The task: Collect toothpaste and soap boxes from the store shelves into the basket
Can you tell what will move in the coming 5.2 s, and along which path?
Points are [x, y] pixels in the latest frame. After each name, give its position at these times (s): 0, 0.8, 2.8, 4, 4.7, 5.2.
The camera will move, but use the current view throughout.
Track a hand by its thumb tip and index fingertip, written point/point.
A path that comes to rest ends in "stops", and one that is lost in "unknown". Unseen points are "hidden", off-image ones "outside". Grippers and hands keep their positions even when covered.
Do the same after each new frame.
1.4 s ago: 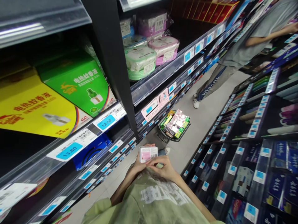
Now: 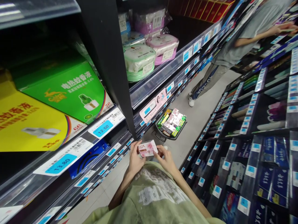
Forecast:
pink and white LUX soap box: [148, 149] [151, 149] hidden hidden [147, 15] [147, 15]
left hand: [144, 155]/[142, 141] [142, 151]/[146, 141] [180, 115]/[177, 119] [181, 122]/[180, 126] [187, 124]/[188, 127] [185, 125]/[185, 127]

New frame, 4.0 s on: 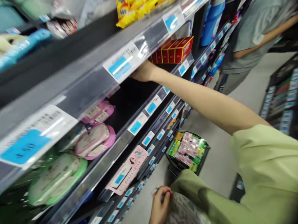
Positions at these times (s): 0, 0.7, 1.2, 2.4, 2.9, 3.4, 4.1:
pink and white LUX soap box: hidden hidden hidden [192, 152] [187, 167] [181, 184] outside
left hand: [169, 192]/[173, 193] [182, 192]/[186, 193] [182, 189]/[184, 191] unknown

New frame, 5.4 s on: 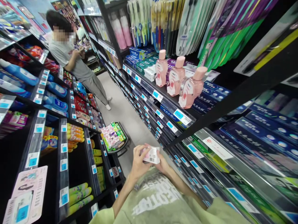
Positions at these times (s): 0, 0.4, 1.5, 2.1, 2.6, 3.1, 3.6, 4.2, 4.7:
pink and white LUX soap box: [152, 155] [157, 156] [152, 155] [142, 157] [143, 154] [142, 156] [141, 157] [125, 160] [122, 156]
left hand: [151, 158]/[150, 147] [147, 161]/[145, 150] [145, 160]/[144, 151] [143, 162]/[139, 151] [143, 162]/[135, 150] [144, 164]/[135, 153] [141, 165]/[135, 154] [122, 161]/[130, 158] [120, 160]/[126, 155]
right hand: [158, 149]/[145, 146] [167, 147]/[146, 148] [158, 147]/[145, 147] [146, 151]/[143, 147] [149, 150]/[149, 145] [148, 151]/[148, 147] [151, 148]/[148, 147] [148, 151]/[146, 149] [144, 149]/[142, 147]

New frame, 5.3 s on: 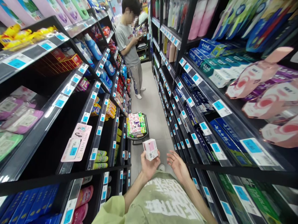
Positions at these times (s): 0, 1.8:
pink and white LUX soap box: [150, 149] [111, 113]
left hand: [147, 150]/[153, 148] [114, 128]/[112, 124]
right hand: [174, 153]/[170, 151] [111, 112]/[113, 109]

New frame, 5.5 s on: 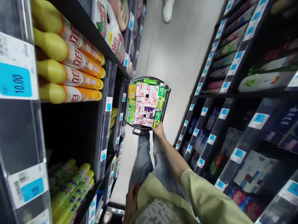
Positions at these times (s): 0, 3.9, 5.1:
left hand: [137, 187]/[142, 182] outside outside
right hand: [153, 127]/[158, 122] outside outside

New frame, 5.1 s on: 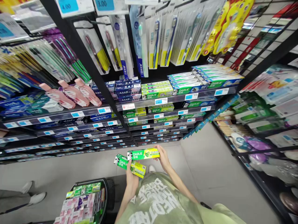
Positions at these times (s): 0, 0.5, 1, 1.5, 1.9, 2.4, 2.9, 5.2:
green and yellow Darlie toothpaste box: [143, 154] [141, 160] [141, 162] [141, 163] [142, 163] [143, 164] [147, 160] hidden
green and yellow Darlie toothpaste box: [129, 166] [129, 169] [128, 172] [129, 174] [130, 176] [130, 175] hidden [110, 168]
right hand: [157, 145]/[154, 147] [152, 158]/[151, 154] [153, 165]/[148, 158] [153, 165]/[151, 161] [151, 163]/[151, 160] [152, 154]/[150, 164] [155, 164]/[153, 158] unknown

